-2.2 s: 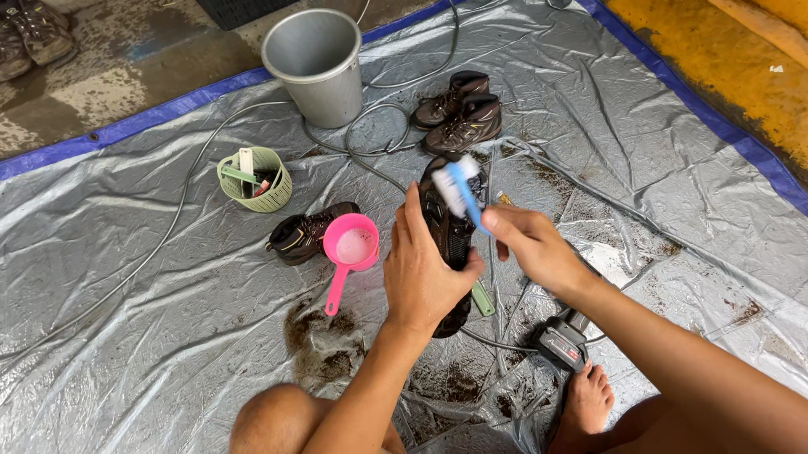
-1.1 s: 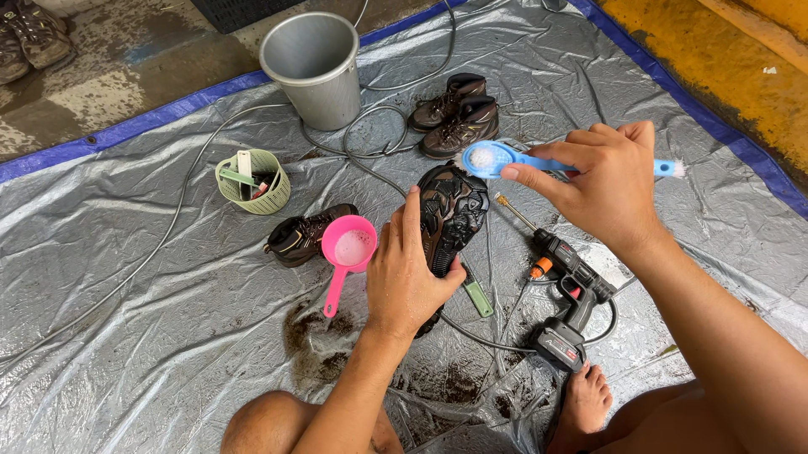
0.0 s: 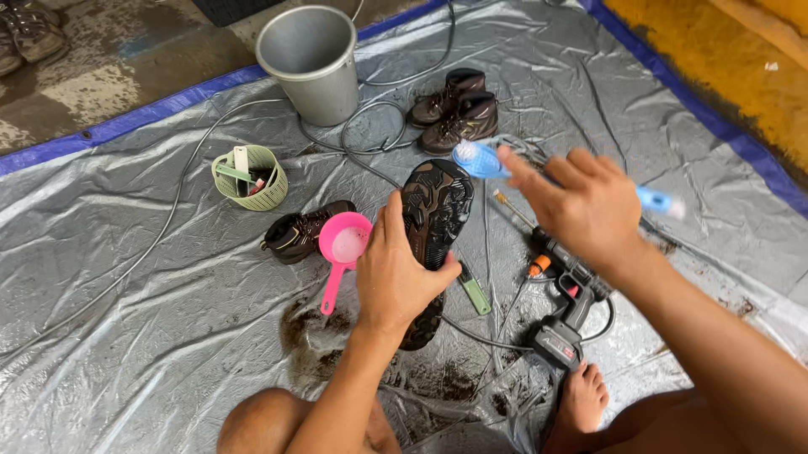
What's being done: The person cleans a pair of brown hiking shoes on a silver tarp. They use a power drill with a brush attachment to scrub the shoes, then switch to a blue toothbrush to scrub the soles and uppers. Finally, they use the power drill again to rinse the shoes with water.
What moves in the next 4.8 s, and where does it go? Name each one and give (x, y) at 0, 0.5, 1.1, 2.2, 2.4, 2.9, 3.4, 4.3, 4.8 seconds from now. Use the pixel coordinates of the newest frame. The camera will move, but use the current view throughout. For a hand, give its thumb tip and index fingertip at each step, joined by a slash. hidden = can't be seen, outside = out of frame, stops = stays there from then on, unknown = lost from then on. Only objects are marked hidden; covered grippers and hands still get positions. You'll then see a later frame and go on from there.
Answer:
brown hiking shoe: (432, 240) (445, 246) (442, 241) (398, 233) (391, 232) (439, 237) (458, 202) (468, 212) (449, 184)
blue scrub brush: (549, 178) (532, 194) (504, 209) (495, 243) (498, 210) (505, 146) (521, 130) (528, 133) (505, 241)
left hand: (445, 261)/(395, 192) (457, 259)/(416, 190) (453, 257)/(412, 203) (429, 245)/(368, 188) (416, 230)/(358, 178) (456, 256)/(408, 188) (472, 275)/(405, 191) (449, 289)/(406, 216) (448, 270)/(392, 200)
right hand: (520, 180)/(503, 162) (531, 185)/(478, 181) (501, 213)/(452, 192) (495, 246)/(451, 237) (485, 211)/(447, 201) (452, 171)/(461, 152) (467, 174)/(474, 133) (521, 141)/(512, 114) (500, 249)/(462, 236)

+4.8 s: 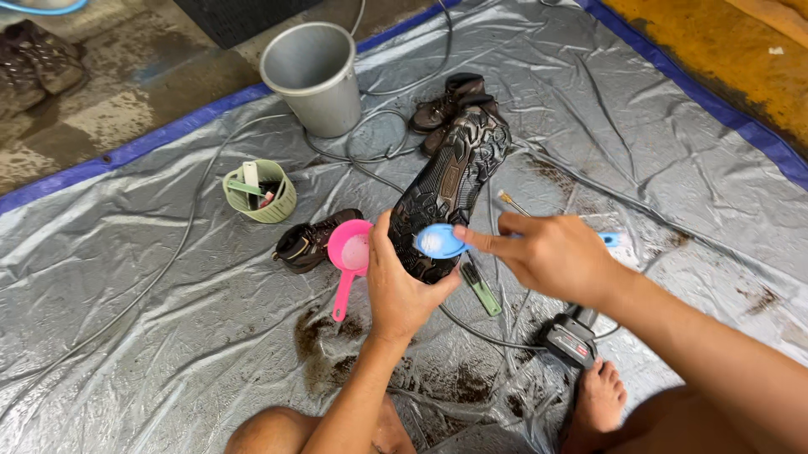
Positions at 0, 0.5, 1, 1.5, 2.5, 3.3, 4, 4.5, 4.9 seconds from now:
brown hiking shoe: (448, 187) (452, 196) (451, 195) (444, 188) (437, 215) (447, 261) (452, 260) (455, 254) (442, 249)
blue scrub brush: (505, 240) (506, 208) (509, 207) (535, 205) (521, 177) (487, 253) (498, 284) stops
black cordless pressure washer gun: (571, 333) (571, 333) (571, 333) (571, 333) (571, 333) (571, 333) (619, 246) (635, 252) (648, 229)
left hand: (452, 270)/(393, 206) (458, 269)/(401, 205) (461, 262)/(401, 201) (458, 253)/(389, 194) (445, 266)/(398, 208) (453, 298)/(419, 259) (456, 291)/(430, 242) (459, 280)/(430, 230) (440, 266)/(408, 226)
right hand: (501, 247)/(463, 236) (504, 212)/(461, 190) (504, 216)/(464, 190) (515, 203)/(479, 186) (523, 204)/(516, 180) (488, 272)/(485, 265) (566, 310)/(581, 297) (575, 309)/(595, 304) (573, 275)/(591, 274)

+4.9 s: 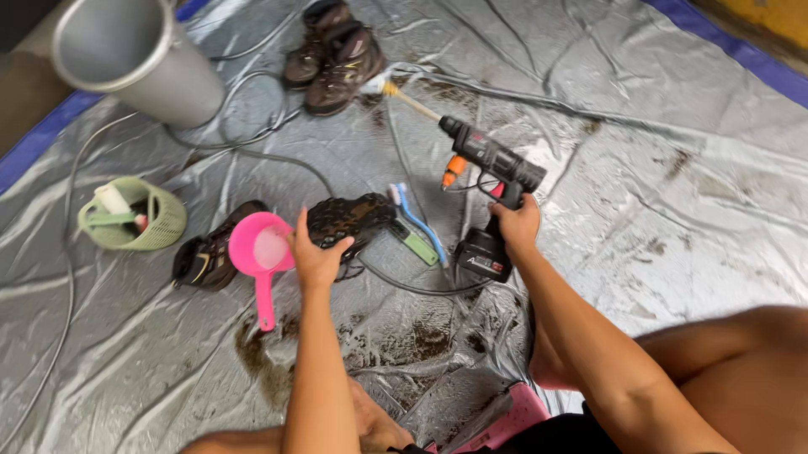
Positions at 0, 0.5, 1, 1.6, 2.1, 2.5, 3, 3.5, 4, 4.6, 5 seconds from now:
brown hiking shoe: (348, 222) (308, 203) (296, 204) (299, 206) (299, 208) (299, 206) (310, 198) (328, 191) (326, 197) (317, 220) (302, 200)
black cordless pressure washer gun: (495, 161) (414, 204) (407, 233) (426, 216) (425, 222) (430, 220) (455, 210) (463, 215) (464, 213) (461, 229) (466, 214)
left hand: (351, 242)/(304, 209) (304, 218)/(270, 173) (270, 216)/(261, 172) (277, 220)/(263, 174) (275, 222)/(267, 173) (277, 212)/(265, 173) (292, 182)/(276, 176) (312, 177)/(291, 152) (291, 177)/(282, 160) (307, 181)/(293, 172) (328, 200)/(257, 179)
right hand: (491, 207)/(508, 200) (428, 252)/(433, 254) (440, 274)/(460, 278) (472, 255)/(500, 252) (476, 258)/(501, 253) (477, 251)/(483, 237) (510, 248)/(534, 245) (510, 252)/(535, 247) (513, 252)/(523, 238) (512, 262)/(527, 246) (507, 251)/(524, 240)

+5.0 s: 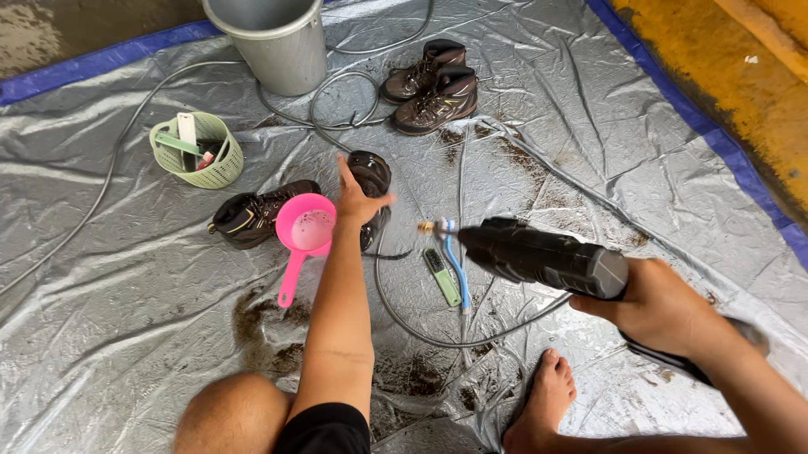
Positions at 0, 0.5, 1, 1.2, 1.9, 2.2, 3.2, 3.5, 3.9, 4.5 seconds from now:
brown hiking shoe: (370, 189) (345, 161) (367, 162) (384, 179) (399, 181) (400, 184) (389, 147) (378, 128) (368, 135) (383, 125)
black cordless pressure washer gun: (543, 259) (586, 245) (556, 239) (529, 247) (509, 228) (502, 255) (528, 222) (525, 236) (561, 232) (534, 239)
left hand: (393, 198)/(338, 155) (334, 138)/(318, 166) (341, 148)/(366, 145) (361, 163)/(381, 164) (388, 171)/(405, 183) (424, 178)/(354, 178) (401, 158)/(403, 154) (405, 155)/(401, 149) (394, 150)/(389, 144) (393, 135)/(390, 136)
right hand: (574, 306)/(592, 302) (618, 303)/(636, 303) (587, 293)/(629, 307) (595, 298)/(573, 282) (586, 265)/(555, 233) (577, 280)/(544, 255) (604, 266)/(580, 216) (602, 253)/(574, 232) (641, 279)/(618, 229) (583, 263)/(579, 244)

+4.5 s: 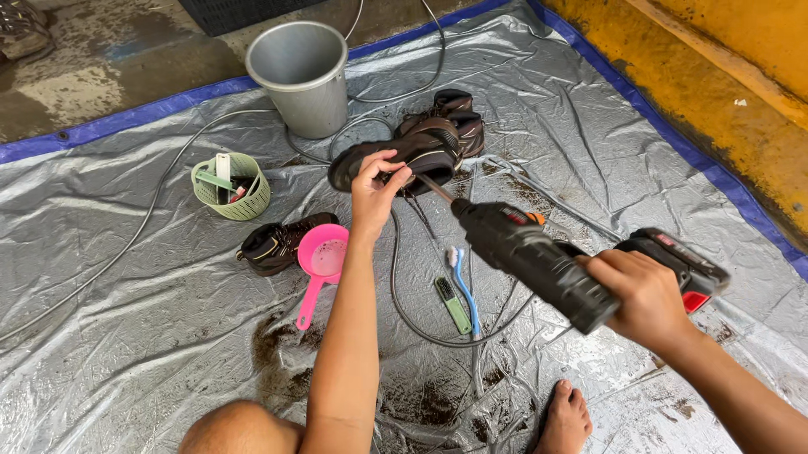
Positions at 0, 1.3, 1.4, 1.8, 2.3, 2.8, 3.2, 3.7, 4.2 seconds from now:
brown hiking shoe: (396, 161) (401, 209) (406, 221) (394, 234) (393, 232) (395, 236) (385, 214) (399, 249) (421, 262)
black cordless pressure washer gun: (535, 262) (583, 249) (575, 256) (564, 275) (558, 278) (554, 277) (545, 244) (482, 223) (466, 196)
left hand: (405, 169)/(403, 171) (409, 260)/(410, 251) (401, 272)/(411, 267) (390, 272)/(403, 266) (385, 262)/(380, 221) (415, 214)/(379, 210) (362, 199)/(348, 175) (377, 191)/(381, 203) (411, 188)/(428, 197)
right hand: (582, 284)/(577, 266) (623, 296)/(665, 301) (615, 303)/(633, 302) (604, 317)/(628, 313) (593, 317)/(603, 313) (598, 311)/(602, 299) (574, 280)/(590, 267) (493, 255)/(514, 236) (436, 229)/(463, 190)

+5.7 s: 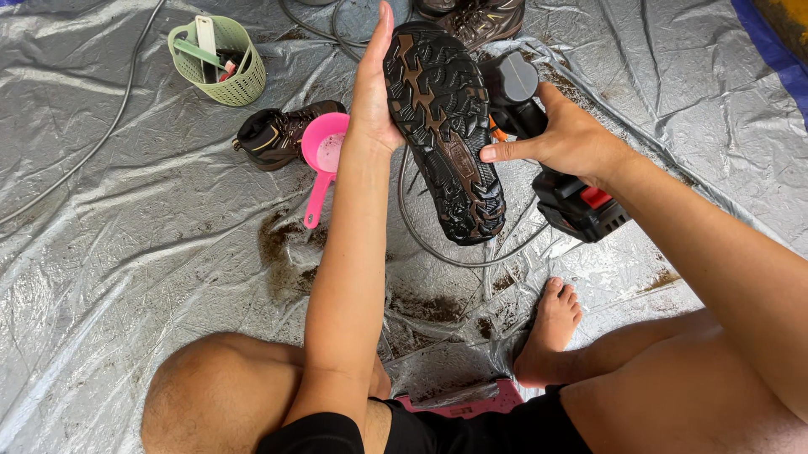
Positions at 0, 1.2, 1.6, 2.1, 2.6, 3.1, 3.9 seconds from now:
brown hiking shoe: (444, 132) (497, 164) (490, 171) (502, 150) (507, 137) (467, 148) (441, 179)
black cordless pressure washer gun: (518, 101) (522, 61) (507, 67) (550, 42) (563, 42) (532, 88) (492, 137)
left hand: (384, 4)/(434, 40) (431, 161)/(452, 154) (437, 161)/(465, 181) (452, 169)/(445, 161) (529, 207)/(447, 147) (477, 207)/(418, 151) (442, 215)/(427, 186)
right hand: (483, 153)/(507, 103) (477, 151)/(555, 19) (466, 152)/(539, 23) (497, 105)/(587, 12) (503, 94)/(598, 17) (494, 103)/(524, 99) (481, 162)/(485, 170)

